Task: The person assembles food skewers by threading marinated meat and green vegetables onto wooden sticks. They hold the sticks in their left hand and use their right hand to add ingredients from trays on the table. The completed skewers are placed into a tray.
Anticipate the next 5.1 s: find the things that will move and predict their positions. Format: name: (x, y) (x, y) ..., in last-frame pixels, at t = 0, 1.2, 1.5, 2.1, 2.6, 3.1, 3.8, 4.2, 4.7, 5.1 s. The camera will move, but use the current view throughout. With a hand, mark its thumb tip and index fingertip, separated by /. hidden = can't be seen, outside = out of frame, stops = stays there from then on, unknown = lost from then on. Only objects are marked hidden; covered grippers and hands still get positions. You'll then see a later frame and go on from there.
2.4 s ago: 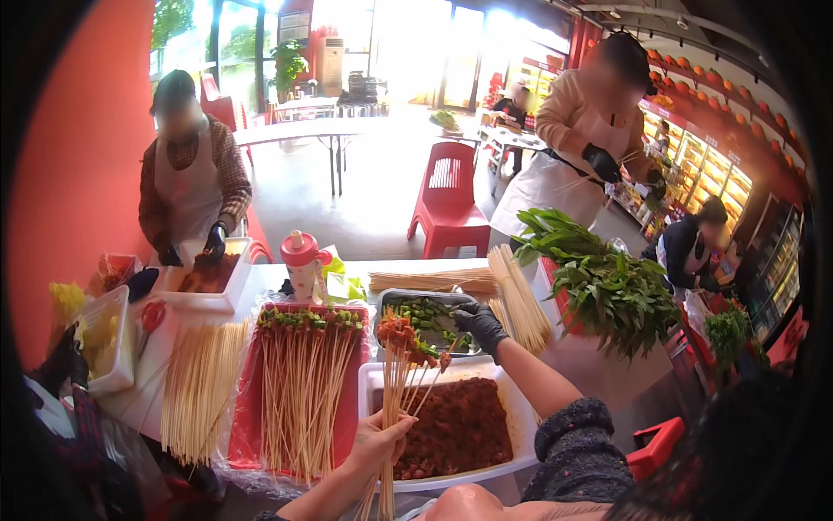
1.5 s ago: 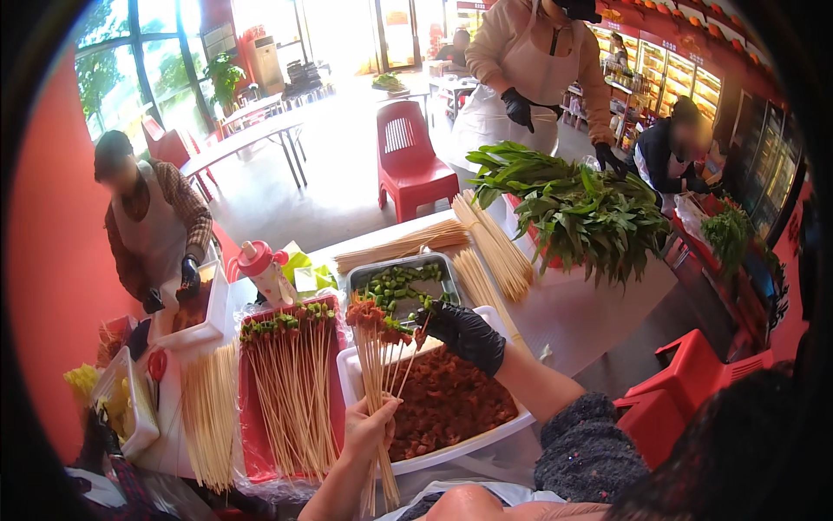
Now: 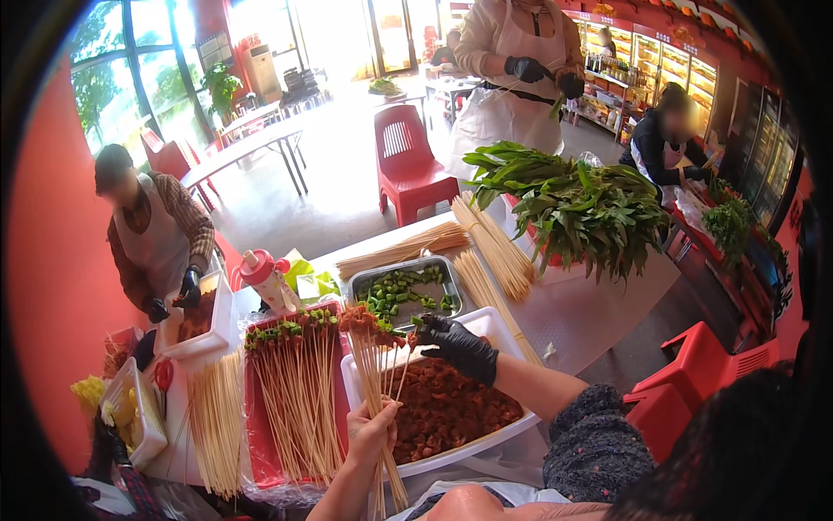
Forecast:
bunch of wooden meat skewers: (372, 391) (379, 388) (366, 387) (274, 382) (267, 386) (327, 383) (377, 383) (375, 390) (382, 393) (384, 392)
left hand: (394, 404)/(397, 406) (380, 397)/(397, 403) (371, 398)/(387, 402) (274, 377)/(285, 383) (267, 386)/(277, 398) (335, 405)/(352, 408) (387, 398)/(398, 396) (383, 400)/(393, 405) (393, 406)/(395, 411) (397, 408)/(396, 411)
right hand: (421, 332)/(416, 321) (420, 335)/(415, 323) (422, 332)/(417, 319) (418, 328)/(416, 315) (421, 328)/(418, 314) (432, 316)/(427, 307) (405, 302)/(408, 294) (434, 306)/(427, 306) (440, 303)/(430, 303) (442, 303)/(431, 305)

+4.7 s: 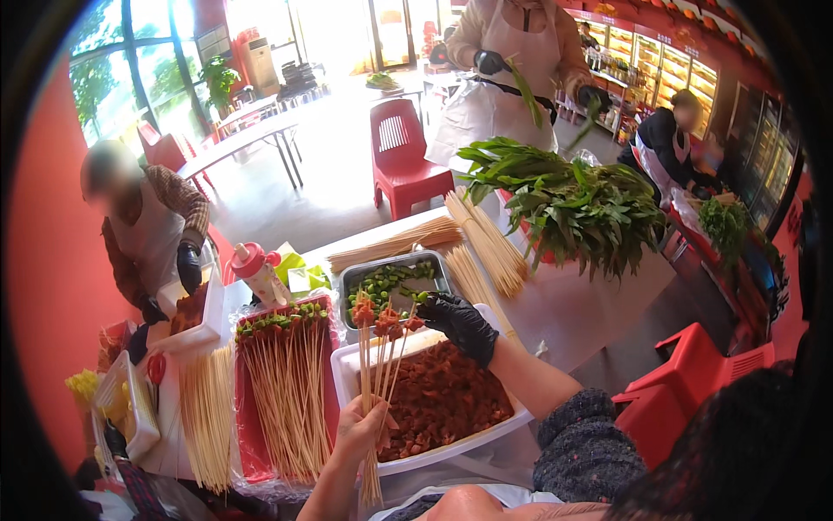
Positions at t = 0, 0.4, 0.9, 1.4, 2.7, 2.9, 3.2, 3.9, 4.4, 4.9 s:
green pepper piece: (420, 297) (422, 299) (425, 298) (421, 302) (412, 318) (411, 319) (395, 316) (379, 328) hidden hidden
right hand: (432, 298)/(423, 298) (434, 299)/(423, 300) (437, 298)/(425, 297) (432, 304)/(422, 302) (422, 318)/(417, 316) (420, 317)/(416, 317) (427, 276)/(424, 277) (437, 298)/(433, 293) (417, 292)/(410, 290) (427, 306)/(422, 306)

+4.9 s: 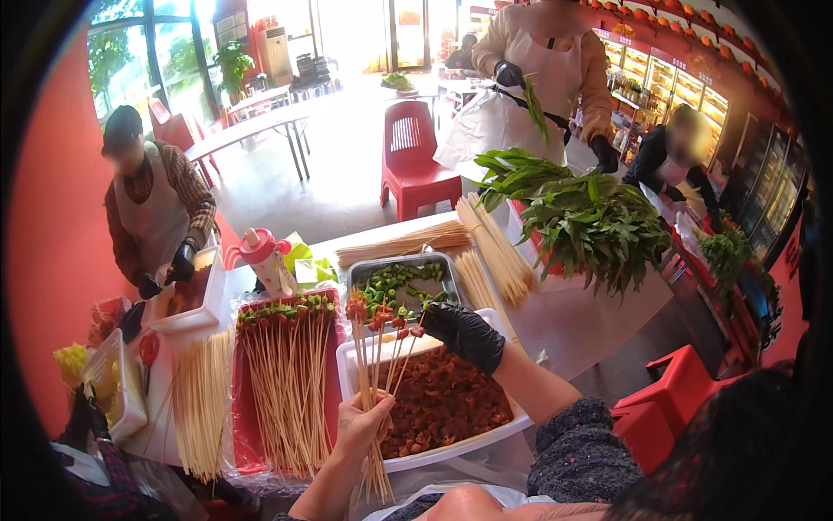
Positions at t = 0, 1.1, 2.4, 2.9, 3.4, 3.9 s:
green pepper piece: (427, 306) (420, 315) (408, 331) (405, 328) (400, 322) (400, 323)
right hand: (436, 306)/(430, 306) (427, 315)/(421, 318) (416, 326)/(408, 326) (411, 337)/(405, 327) (407, 288)/(403, 281) (411, 310)/(413, 302)

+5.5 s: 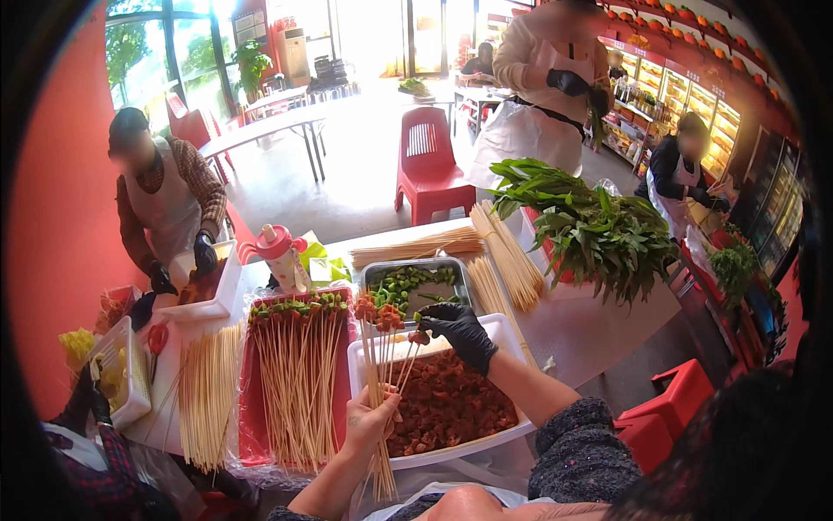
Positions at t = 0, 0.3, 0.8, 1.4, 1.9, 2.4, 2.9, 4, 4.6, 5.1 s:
left hand: (396, 395)/(396, 392) (396, 395)/(396, 392) (397, 396)/(395, 394) (395, 395)/(395, 394) (393, 397)/(395, 390) (397, 396)/(400, 388) (395, 395)/(410, 403) (392, 395)/(406, 390) stops
right hand: (424, 320)/(421, 315) (422, 327)/(421, 320) (420, 335)/(421, 323) (420, 336)/(422, 328) (422, 329)/(426, 319) (425, 323)/(423, 316) (419, 328)/(413, 333) (435, 266)/(438, 261) (440, 298)/(430, 295) (437, 304)/(429, 298)

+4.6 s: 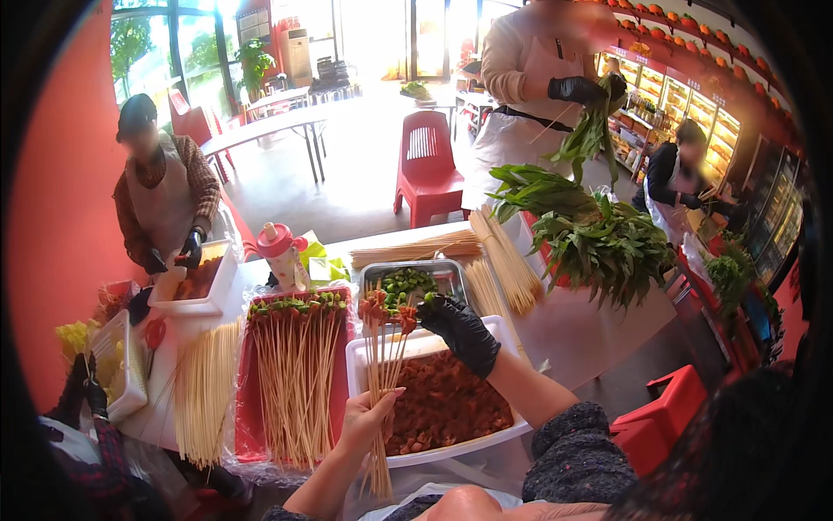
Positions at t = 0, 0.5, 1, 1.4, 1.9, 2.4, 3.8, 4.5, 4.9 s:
green pepper piece: (429, 298) (428, 302) (433, 303) (429, 307) (425, 313) (417, 325) hidden hidden hidden
right hand: (438, 299)/(428, 296) (435, 306)/(427, 299) (443, 302)/(433, 302) (440, 305)/(429, 308) (433, 311)/(424, 315) (425, 321)/(417, 324) (430, 320)/(420, 306) (437, 271)/(437, 263) (439, 281)/(434, 273)

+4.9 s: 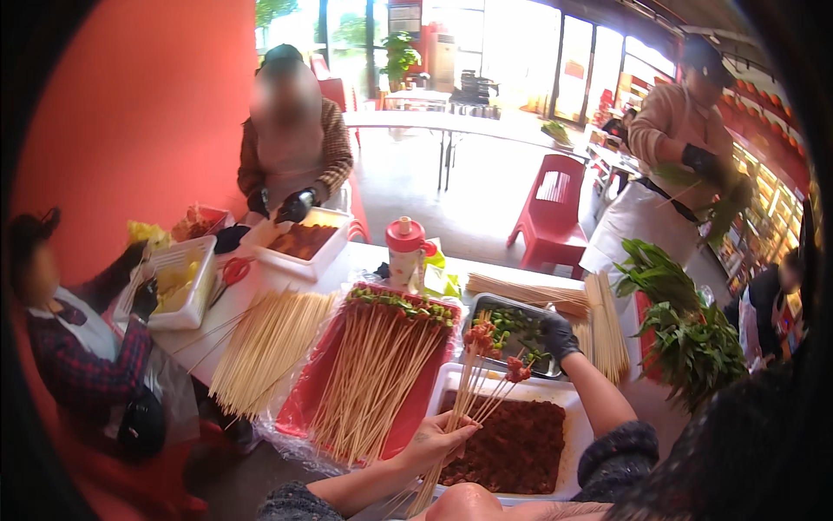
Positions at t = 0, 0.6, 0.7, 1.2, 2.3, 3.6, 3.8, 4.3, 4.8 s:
green pepper piece: hidden (542, 359) (538, 361) (539, 362) (525, 374) hidden hidden hidden hidden
right hand: (541, 329)/(539, 320) (549, 365)/(541, 359) (547, 366)/(539, 361) (550, 366)/(540, 363) (533, 377)/(528, 372) (525, 335)/(529, 334) (542, 332)/(544, 327) (551, 366)/(541, 364) (553, 366)/(542, 364)

